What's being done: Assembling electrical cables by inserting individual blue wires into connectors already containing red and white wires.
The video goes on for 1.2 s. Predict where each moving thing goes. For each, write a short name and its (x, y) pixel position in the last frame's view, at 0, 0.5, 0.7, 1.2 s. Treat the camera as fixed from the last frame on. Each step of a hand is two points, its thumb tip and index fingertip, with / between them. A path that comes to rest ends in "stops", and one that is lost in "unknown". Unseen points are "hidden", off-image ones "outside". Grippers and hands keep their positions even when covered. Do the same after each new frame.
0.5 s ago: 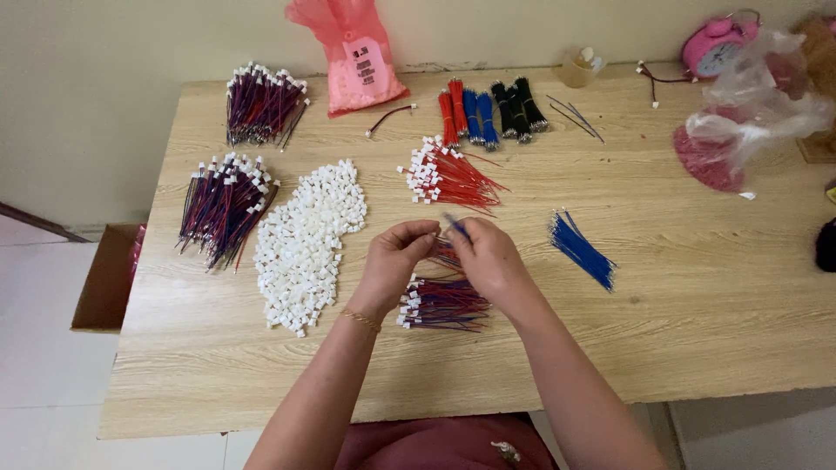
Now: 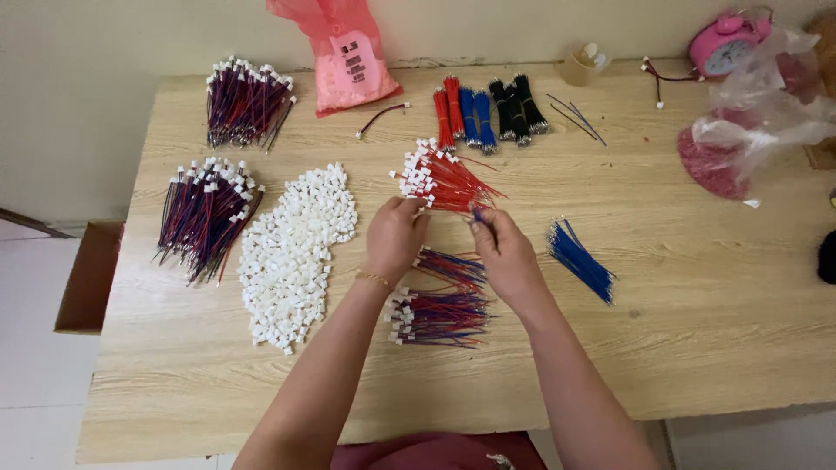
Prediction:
small bunch of blue wires: (479, 218) (483, 222) (484, 224) (465, 244)
left hand: (426, 217)/(426, 204) (432, 201)/(434, 201) (431, 204)/(433, 201) (416, 236)/(422, 224)
right hand: (476, 225)/(474, 224) (467, 224)/(465, 220) (465, 225)/(464, 223) (451, 248)/(455, 242)

